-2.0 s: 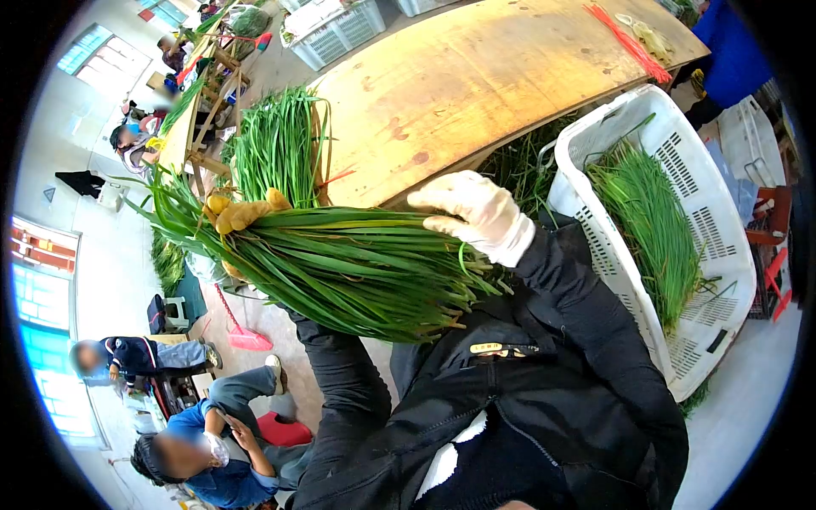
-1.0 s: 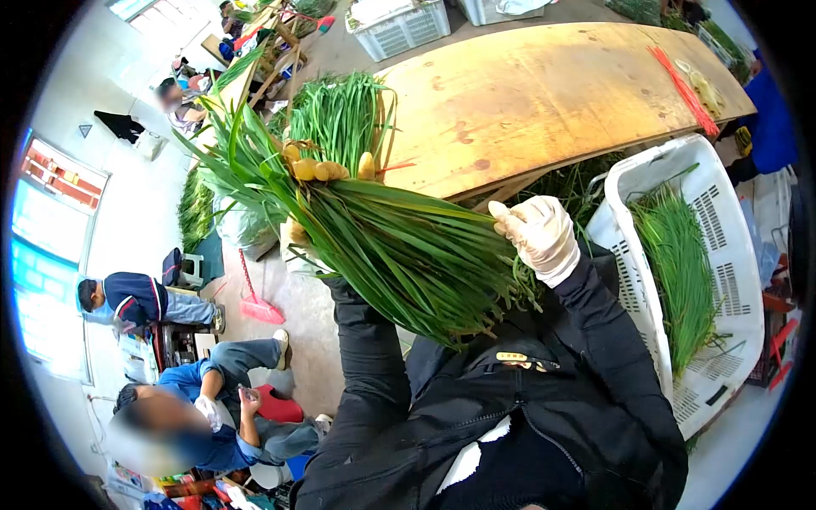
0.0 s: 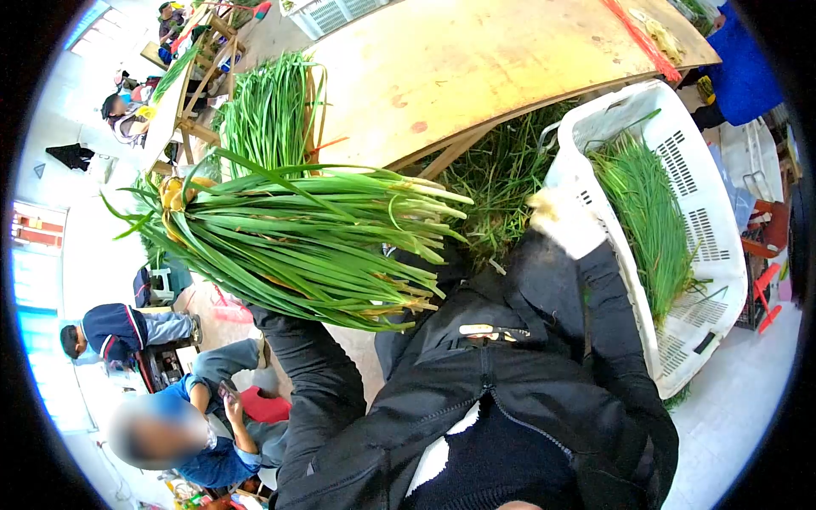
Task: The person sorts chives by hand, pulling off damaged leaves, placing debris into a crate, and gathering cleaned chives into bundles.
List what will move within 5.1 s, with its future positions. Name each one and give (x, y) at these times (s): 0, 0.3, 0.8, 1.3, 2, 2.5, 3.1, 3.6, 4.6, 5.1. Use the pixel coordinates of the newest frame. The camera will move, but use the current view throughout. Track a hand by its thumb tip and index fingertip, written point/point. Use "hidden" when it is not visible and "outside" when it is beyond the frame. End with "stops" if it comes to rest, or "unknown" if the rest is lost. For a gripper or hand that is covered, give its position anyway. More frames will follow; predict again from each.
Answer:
large bunch of chives: (300, 240) (312, 228) (323, 202) (313, 208) (314, 195) (318, 191) (341, 191) (323, 170) (390, 112) (422, 87)
thin withered chive leaf: hidden hidden (401, 262) (443, 202) hidden hidden hidden hidden hidden hidden
left hand: (157, 214)/(164, 163) (173, 205)/(184, 157) (191, 199)/(208, 154) (171, 183)/(191, 146) (162, 182)/(184, 148) (179, 170)/(197, 142) (192, 155)/(212, 133) (171, 153)/(192, 127) outside outside
right hand: (537, 220)/(537, 205) (444, 195)/(410, 163) (444, 252)/(437, 222) (554, 215)/(547, 210) (413, 266)/(415, 244) (475, 205)/(459, 209) (451, 246)/(446, 221) (563, 212)/(564, 210) (507, 248)/(511, 211) (533, 242)/(523, 241)

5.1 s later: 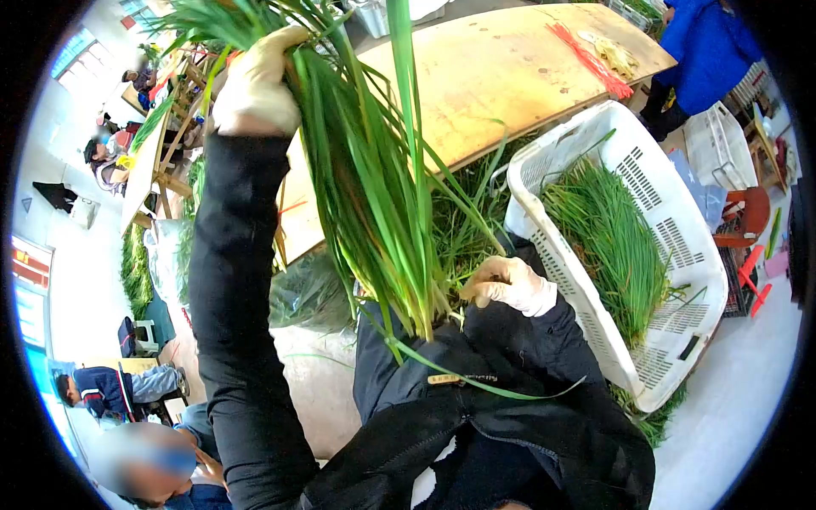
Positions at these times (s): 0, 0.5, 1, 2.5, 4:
large bunch of chives: (357, 159) (397, 114) (389, 108) (419, 103) (438, 91)
left hand: (303, 31)/(311, 30) (329, 86)/(297, 77) (353, 163)/(322, 147) (408, 226)/(420, 221) (374, 233)/(384, 232)
right hand: (477, 291)/(471, 290) (508, 269)/(506, 266) (440, 134)/(474, 93) (464, 210)/(483, 193) (465, 357)/(462, 356)

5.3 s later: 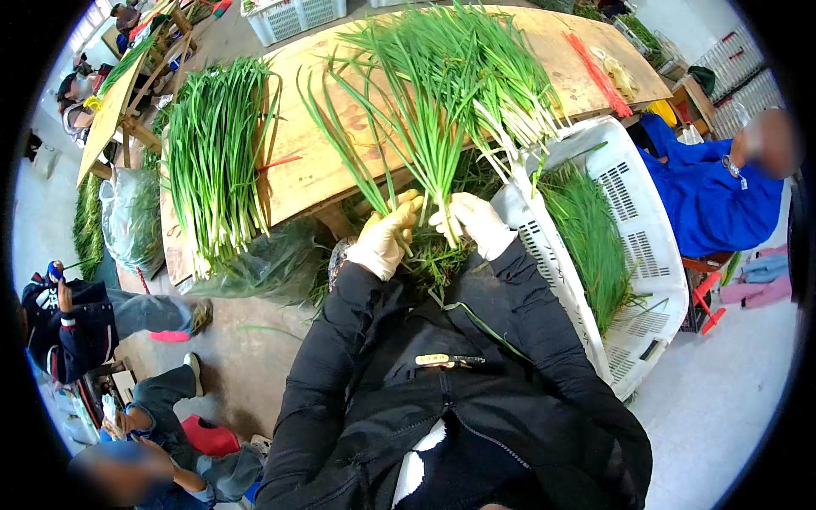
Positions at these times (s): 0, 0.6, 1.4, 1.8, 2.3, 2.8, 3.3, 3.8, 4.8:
small handful of chives: (354, 159) (351, 164) (359, 164) (371, 165) (372, 153) (352, 151) (355, 146) (339, 146) (374, 160)
green chive leaf: hidden hidden hidden hidden hidden hidden hidden (427, 285) (427, 307)
left hand: (409, 206)/(412, 193) (409, 203)/(420, 199) (412, 209)/(414, 199) (423, 203)/(426, 195) (411, 198)/(412, 187) (378, 187)/(390, 184) (384, 190)/(396, 188) (362, 182)/(379, 176) (407, 206)/(414, 203)
right hand: (448, 203)/(438, 205) (441, 174)/(444, 161) outside (450, 247)/(458, 241) (439, 211)/(460, 210) (423, 223)/(426, 230) (391, 199)/(400, 202) (499, 327)/(498, 320) (420, 247)/(433, 237)

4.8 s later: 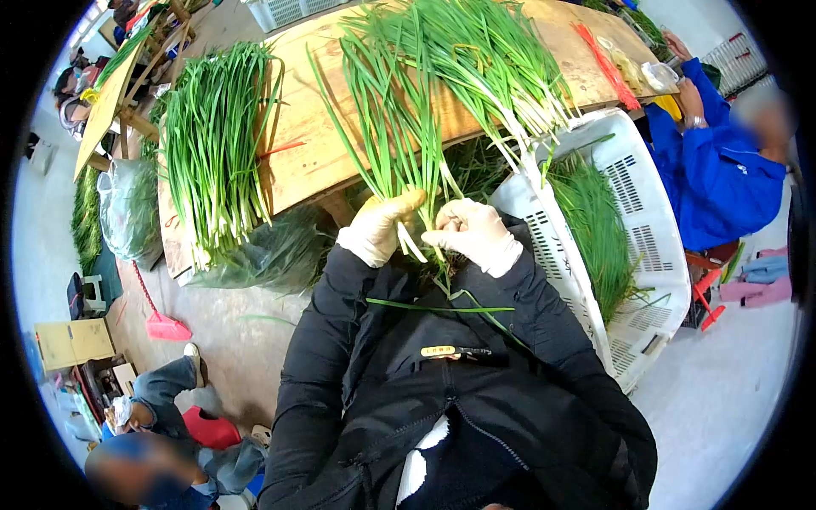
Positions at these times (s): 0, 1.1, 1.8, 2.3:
small handful of chives: (383, 147) (339, 136) (370, 126) (344, 97)
left hand: (417, 194)/(423, 192) (335, 176)/(366, 166) (411, 176)/(419, 165) (364, 126)/(381, 114)
right hand: (430, 237)/(443, 227) (520, 301)/(494, 307) (424, 202)/(425, 222) (461, 246)/(473, 251)

